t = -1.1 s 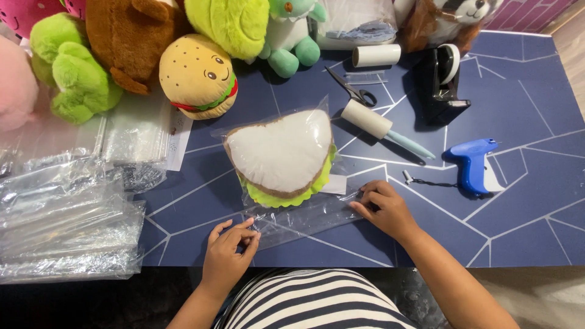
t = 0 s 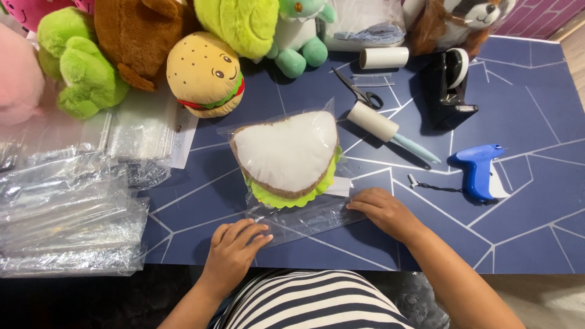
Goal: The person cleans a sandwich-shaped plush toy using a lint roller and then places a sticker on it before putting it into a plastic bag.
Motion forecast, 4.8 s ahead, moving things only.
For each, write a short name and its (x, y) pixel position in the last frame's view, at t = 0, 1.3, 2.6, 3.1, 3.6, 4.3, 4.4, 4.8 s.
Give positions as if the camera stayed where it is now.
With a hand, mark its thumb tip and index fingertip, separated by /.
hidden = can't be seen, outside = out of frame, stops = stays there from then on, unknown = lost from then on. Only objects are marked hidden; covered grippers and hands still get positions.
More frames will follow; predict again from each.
left hand: (257, 239)/(269, 238) (256, 228)/(249, 234) (261, 228)/(257, 228) (259, 224)/(240, 228) (270, 224)/(300, 215) (286, 231)/(303, 210) stops
right hand: (358, 208)/(349, 205) (354, 197)/(355, 194) (350, 200)/(350, 200) (345, 198)/(353, 198) (350, 191)/(339, 202) (362, 181)/(355, 178) (426, 124)/(425, 124) (459, 83)/(454, 99)

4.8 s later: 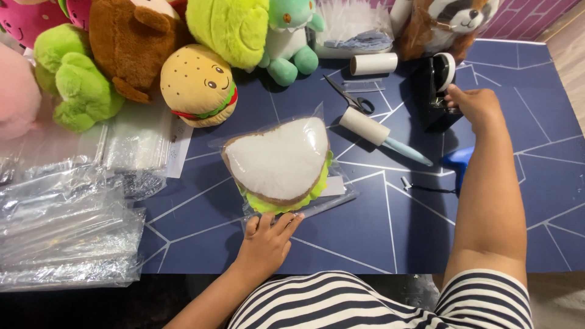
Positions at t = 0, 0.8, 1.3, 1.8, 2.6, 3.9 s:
piece of clear tape: hidden (452, 111) (456, 112) (300, 212) hidden hidden
left hand: (285, 238)/(300, 216) (286, 235)/(301, 215) (286, 234)/(300, 215) (285, 233)/(297, 216) (286, 233)/(298, 216) (228, 196)/(247, 177)
right hand: (450, 86)/(446, 102) (459, 113)/(452, 127) (464, 114)/(462, 118) (325, 213)/(303, 209) (308, 207)/(311, 205) (344, 153)/(341, 138)

